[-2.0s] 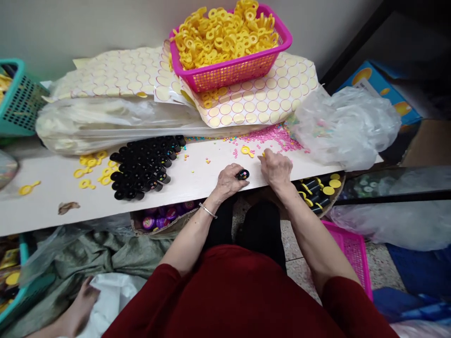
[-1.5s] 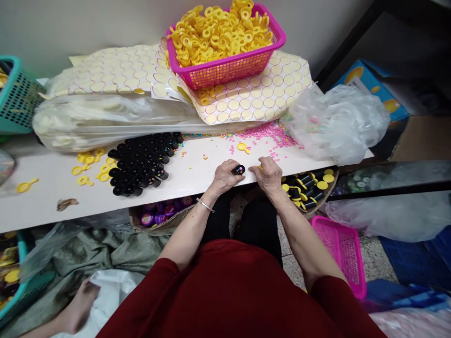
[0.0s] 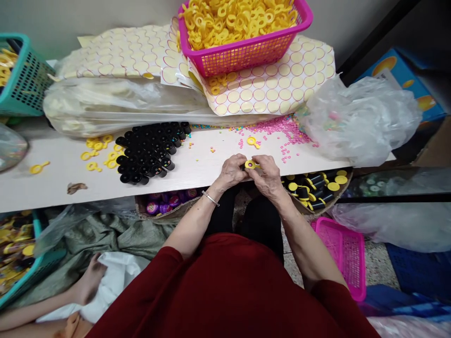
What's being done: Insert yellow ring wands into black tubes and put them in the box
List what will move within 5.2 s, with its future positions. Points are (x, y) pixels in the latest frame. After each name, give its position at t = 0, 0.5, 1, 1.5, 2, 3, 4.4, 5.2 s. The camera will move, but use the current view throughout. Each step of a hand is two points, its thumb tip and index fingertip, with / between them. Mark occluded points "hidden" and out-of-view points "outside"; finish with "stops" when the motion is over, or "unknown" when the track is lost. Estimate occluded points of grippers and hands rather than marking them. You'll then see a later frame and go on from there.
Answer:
black tube: (245, 166) (249, 163) (248, 170) (249, 171) (251, 179) (284, 219) (295, 220) (293, 216)
yellow ring wand: (252, 165) (253, 164) (254, 167) (255, 166) (260, 180) (290, 221) (302, 222) (298, 217)
left hand: (252, 173)/(249, 169) (248, 162)/(251, 161) (251, 157)/(251, 165) (249, 159)/(252, 166) (265, 187)/(261, 177) (299, 232)/(291, 219) (307, 236)/(302, 219) (298, 220)/(300, 213)

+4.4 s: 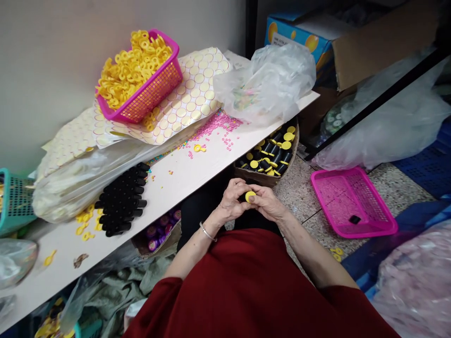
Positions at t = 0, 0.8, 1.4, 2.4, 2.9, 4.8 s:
black tube: (244, 197) (246, 194) hidden (239, 180) (243, 194) (239, 195)
yellow ring wand: (250, 196) (250, 193) (247, 187) (246, 178) (247, 195) (242, 194)
left hand: (259, 205)/(254, 193) (253, 195)/(254, 188) (244, 190)/(246, 182) (237, 178)/(243, 173) (245, 206)/(248, 188) (245, 204)/(245, 185)
right hand: (249, 198)/(242, 188) (252, 189)/(243, 184) (242, 189)/(242, 181) (247, 175)/(242, 169) (243, 200)/(234, 185) (237, 192)/(235, 183)

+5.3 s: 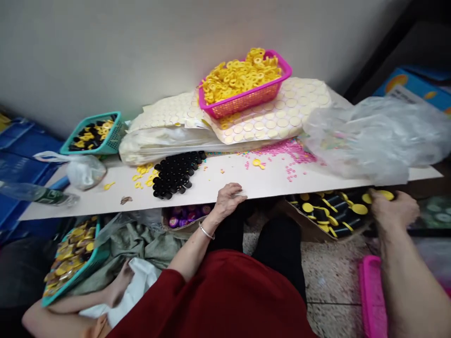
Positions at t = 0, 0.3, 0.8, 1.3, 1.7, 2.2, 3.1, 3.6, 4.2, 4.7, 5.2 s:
yellow ring wand: (258, 163) (258, 163) (258, 163) (258, 163) (258, 163) (258, 163) (258, 163) (258, 163) (258, 163) (257, 163) (267, 185)
left hand: (244, 195)/(243, 192) (221, 174)/(222, 173) (197, 163)/(198, 160) (207, 160)/(206, 160) (246, 187)/(247, 180) (250, 189)/(247, 181) stops

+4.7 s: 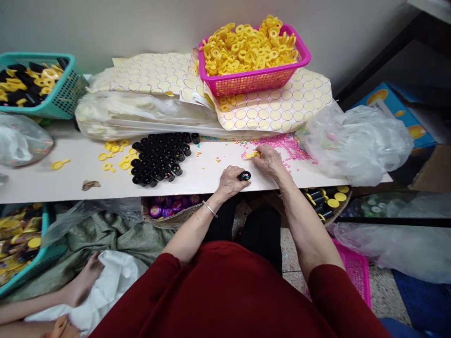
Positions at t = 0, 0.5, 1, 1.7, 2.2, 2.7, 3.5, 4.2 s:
black tube: (245, 176) (245, 176) (244, 176) (240, 177) (245, 180) (247, 180) (264, 193) (274, 215)
yellow ring wand: (254, 155) (262, 178) (262, 174) (244, 173) (247, 177) (248, 178) (261, 190) (271, 208)
left hand: (248, 182)/(246, 176) (249, 182)/(247, 174) (249, 182)/(247, 175) (244, 181)/(246, 171) (246, 170)/(249, 176) (248, 169)/(248, 172) (270, 196)/(262, 184) (281, 222)/(276, 205)
right hand: (256, 157)/(254, 153) (261, 180)/(262, 176) (262, 177)/(262, 174) (246, 177)/(245, 176) (247, 171)/(245, 171) (249, 166)/(248, 172) (273, 189)/(270, 193) (295, 215)/(285, 215)

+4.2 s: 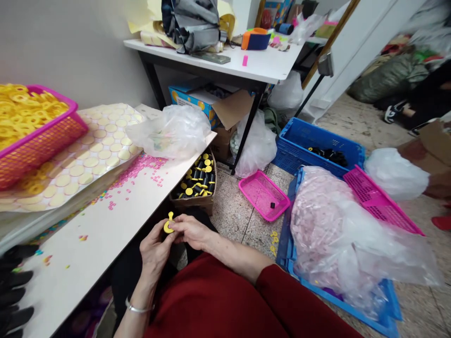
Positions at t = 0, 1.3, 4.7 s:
black tube: (166, 231) (157, 244) hidden
yellow ring wand: (169, 224) (161, 238) hidden
cardboard box of black and yellow toys: (196, 182) (196, 182) (203, 191)
left hand: (178, 228)/(169, 218) (176, 239)/(172, 231) (205, 227)/(207, 228)
right hand: (169, 218)/(173, 221) (151, 245)/(150, 235) (213, 162)/(215, 160)

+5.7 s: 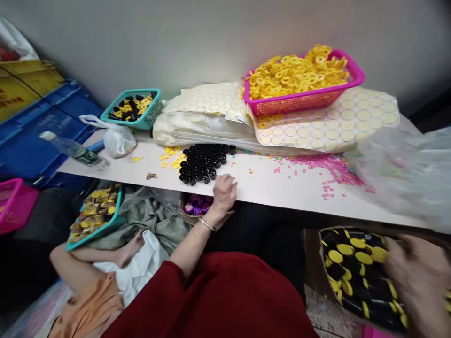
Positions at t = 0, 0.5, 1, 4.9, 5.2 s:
cardboard box of black and yellow toys: (363, 256) (384, 272) stops
left hand: (234, 182)/(237, 182) (218, 175)/(212, 173) (218, 173)/(214, 172) (258, 191)/(258, 187) (258, 188)/(259, 184)

